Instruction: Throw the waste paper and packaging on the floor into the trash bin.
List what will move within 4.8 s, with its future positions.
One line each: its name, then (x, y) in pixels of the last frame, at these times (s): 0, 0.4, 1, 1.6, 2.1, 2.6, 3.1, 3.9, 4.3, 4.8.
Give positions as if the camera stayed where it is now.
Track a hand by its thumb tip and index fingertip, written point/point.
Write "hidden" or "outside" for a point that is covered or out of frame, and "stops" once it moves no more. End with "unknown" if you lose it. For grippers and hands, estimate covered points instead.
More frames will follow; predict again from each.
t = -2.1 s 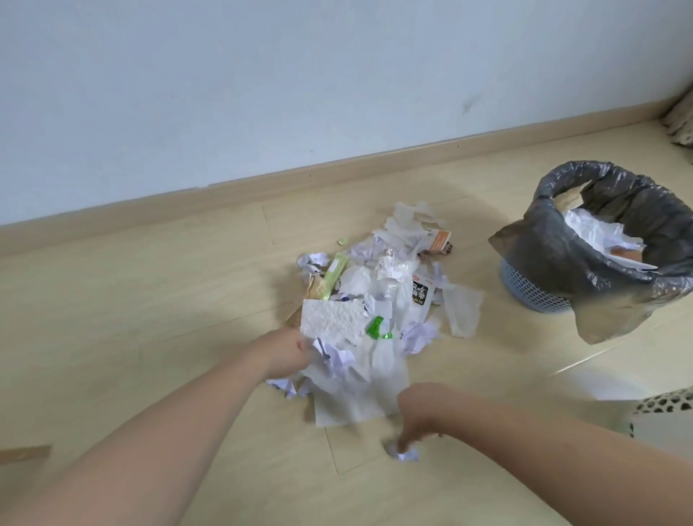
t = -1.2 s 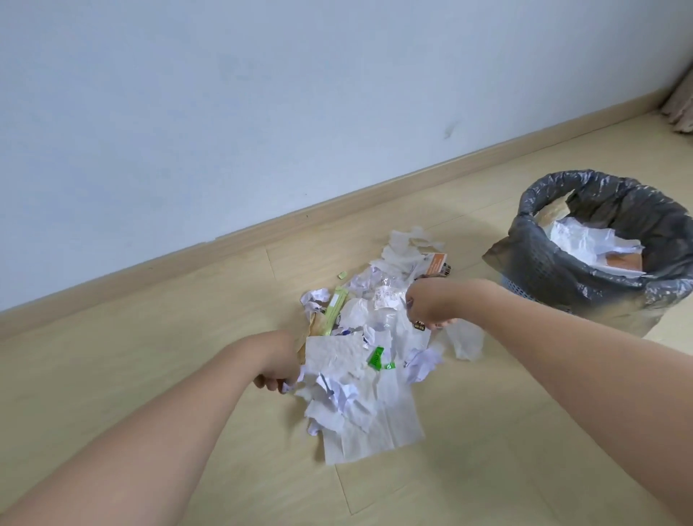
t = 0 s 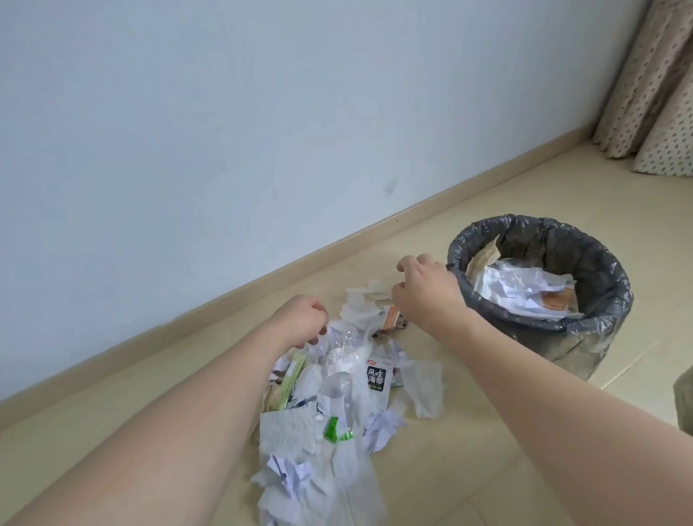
crumpled lavender paper: (289, 474) (289, 474) (264, 473) (222, 464) (203, 474) (194, 484) (307, 394) (488, 251) hidden hidden
embossed white tissue: (290, 432) (290, 432) (290, 432) (290, 432) (290, 432) (286, 447) (283, 392) (525, 252) (533, 280) (533, 280)
left hand: (320, 316)/(328, 318) (246, 461)/(248, 460) (242, 473)/(244, 479) (207, 471)/(195, 483) (185, 481)/(174, 492) (173, 492)/(164, 504) (205, 430)/(195, 440) (466, 252)/(471, 255) (398, 275)/(404, 277) (277, 477)/(281, 468)
right hand: (406, 282)/(403, 268) (329, 429)/(330, 417) (290, 425)/(306, 400) (274, 428)/(285, 400) (273, 427)/(277, 409) (268, 421)/(268, 421) (273, 373)/(276, 379) (564, 249)/(558, 239) (463, 270)/(461, 249) (349, 457)/(358, 447)

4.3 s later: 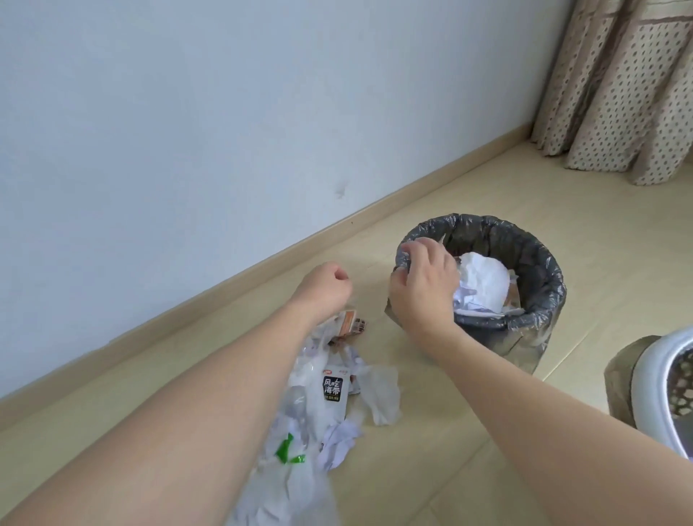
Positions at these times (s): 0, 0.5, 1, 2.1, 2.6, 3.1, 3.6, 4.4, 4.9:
torn white tissue piece: outside outside outside (432, 275) hidden hidden hidden hidden hidden
torn white tissue scrap: outside outside (304, 476) (480, 264) hidden hidden hidden hidden hidden
small white tissue scrap: hidden hidden hidden hidden hidden outside outside (268, 338) (440, 238)
small white tissue scrap: hidden hidden (273, 516) (273, 516) (273, 516) (273, 516) (261, 515) (357, 333) (475, 238)
left hand: (343, 283)/(349, 285) (223, 513)/(228, 501) outside (415, 269)/(415, 280) (284, 336)/(293, 337) outside outside (254, 336)/(255, 354) (429, 230)/(432, 247)
right hand: (406, 274)/(404, 253) (302, 480)/(312, 466) (298, 475)/(304, 482) (490, 275)/(487, 273) (355, 311)/(353, 291) (260, 520)/(278, 496) (265, 511)/outside (373, 334)/(370, 340) (490, 255)/(490, 260)

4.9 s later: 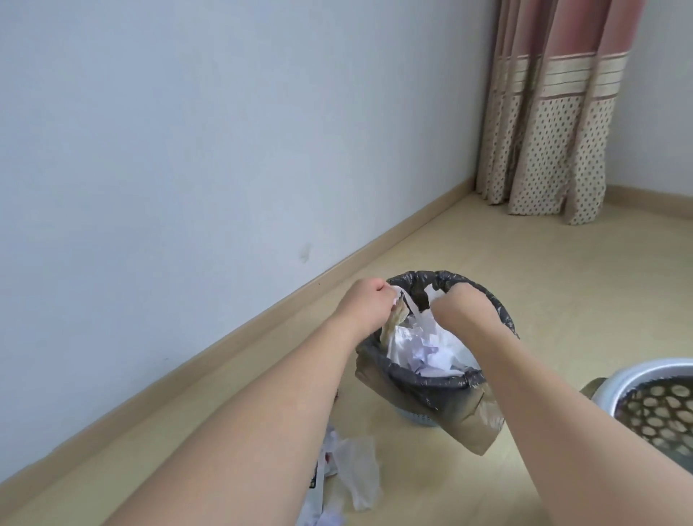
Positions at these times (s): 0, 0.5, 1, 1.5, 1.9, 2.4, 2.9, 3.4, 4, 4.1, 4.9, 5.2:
large white tissue sheet: outside outside outside outside outside outside (335, 456) (408, 289) (445, 303) stops
creased lavender paper: hidden hidden hidden outside outside outside outside (371, 313) hidden hidden hidden hidden
left hand: (389, 292)/(394, 307) (275, 387)/(284, 372) outside outside outside outside outside (345, 313)/(353, 314) (304, 356)/(315, 346) (283, 373)/(295, 361) outside outside
right hand: (449, 310)/(449, 316) (360, 338)/(355, 321) outside outside outside (330, 481)/(318, 498) (335, 420)/(331, 429) (435, 269)/(427, 272) (419, 320)/(423, 312) (384, 332)/(385, 319) outside outside

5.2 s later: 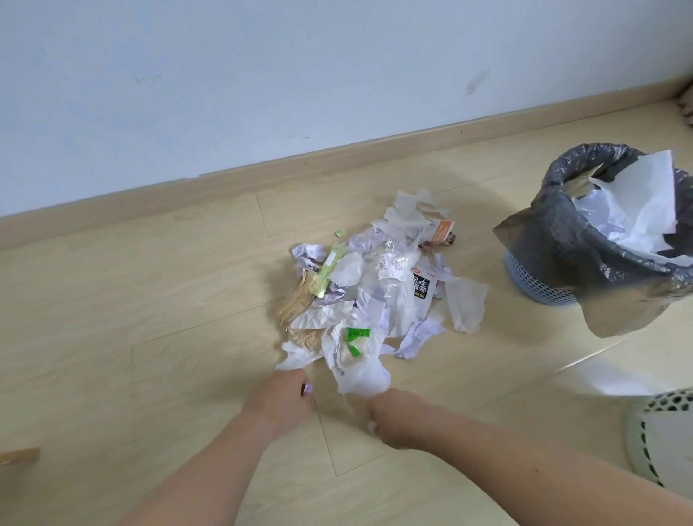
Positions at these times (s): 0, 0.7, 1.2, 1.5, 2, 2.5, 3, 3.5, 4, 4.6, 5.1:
tiny lavender paper scrap: (306, 388) (525, 165) hidden hidden hidden hidden hidden hidden hidden hidden hidden
small oval tissue scrap: (371, 426) (605, 177) hidden hidden hidden hidden hidden hidden hidden hidden hidden
crumpled white paper: (319, 316) (319, 316) (319, 316) (319, 316) (335, 312) (337, 272) (460, 184) (657, 175) hidden hidden hidden
white paper scrap: (370, 309) (370, 309) (370, 309) (370, 309) (378, 299) (387, 288) (590, 194) hidden hidden hidden hidden
crumpled lavender paper ball: (307, 254) (307, 254) (307, 254) (307, 254) (307, 254) (307, 254) (307, 254) (307, 254) (307, 254) (307, 254) (316, 241)
left hand: (306, 381)/(299, 393) (519, 167)/(518, 177) (532, 176)/(545, 177) (370, 222)/(377, 225) (327, 321)/(322, 296) (324, 283)/(313, 291) (451, 189)/(452, 190) (651, 162)/(652, 165) (467, 133)/(471, 137) (302, 229)/(311, 231) (308, 245)/(304, 241)
right hand: (375, 423)/(381, 428) (603, 186)/(599, 192) (644, 181)/(637, 173) (488, 204)/(481, 191) (374, 308)/(382, 299) (395, 292)/(390, 302) (587, 206)/(586, 207) outside (603, 157)/(592, 153) (377, 237)/(376, 230) (331, 254)/(340, 257)

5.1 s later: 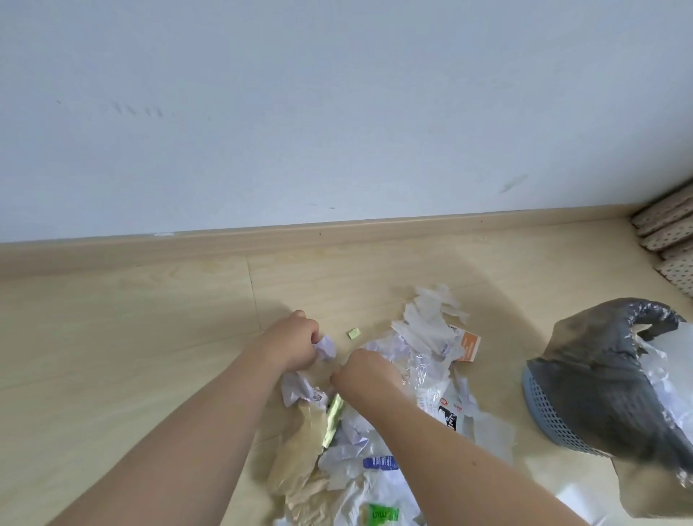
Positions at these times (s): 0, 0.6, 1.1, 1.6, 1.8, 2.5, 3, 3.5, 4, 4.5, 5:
crumpled lavender paper ball: (325, 347) (333, 335) (628, 330) hidden hidden hidden hidden hidden hidden hidden hidden
long light green wrapper: (335, 412) (396, 362) outside outside outside outside outside outside outside hidden hidden
small crumpled lavender paper: (297, 388) (297, 388) hidden hidden hidden (303, 383) (296, 367) (370, 313) (684, 333) hidden hidden
tan paper napkin: (298, 450) (298, 450) (298, 450) (298, 450) (298, 450) (298, 450) (303, 439) (435, 397) outside (657, 404) (670, 408)
left hand: (311, 346)/(310, 347) (310, 334)/(311, 339) (604, 341)/(594, 346) outside outside (301, 394)/(309, 370) (286, 371)/(276, 370) (387, 328)/(365, 328) outside (646, 379)/(633, 380) outside/(691, 349)
right hand: (347, 374)/(353, 373) (413, 330)/(417, 345) outside outside outside (369, 431)/(364, 415) (327, 430)/(325, 434) (470, 389)/(476, 411) outside outside outside

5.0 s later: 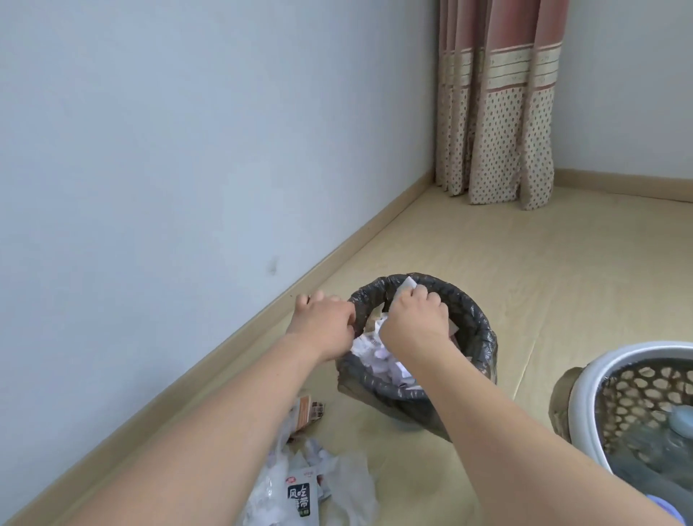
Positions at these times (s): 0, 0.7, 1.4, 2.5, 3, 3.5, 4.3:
tan paper napkin: (416, 352) (434, 344) stops
white wrapper with red print: outside outside outside (336, 316) hidden hidden hidden
rounded white tissue piece: hidden hidden outside (378, 338) hidden hidden hidden
left hand: (348, 320)/(354, 322) outside outside (321, 315)/(323, 315) (331, 328)/(344, 325) (136, 440)/(151, 440) outside
right hand: (396, 315)/(410, 292) outside outside (413, 328)/(403, 330) (405, 336)/(400, 334) (218, 411)/(217, 389) outside

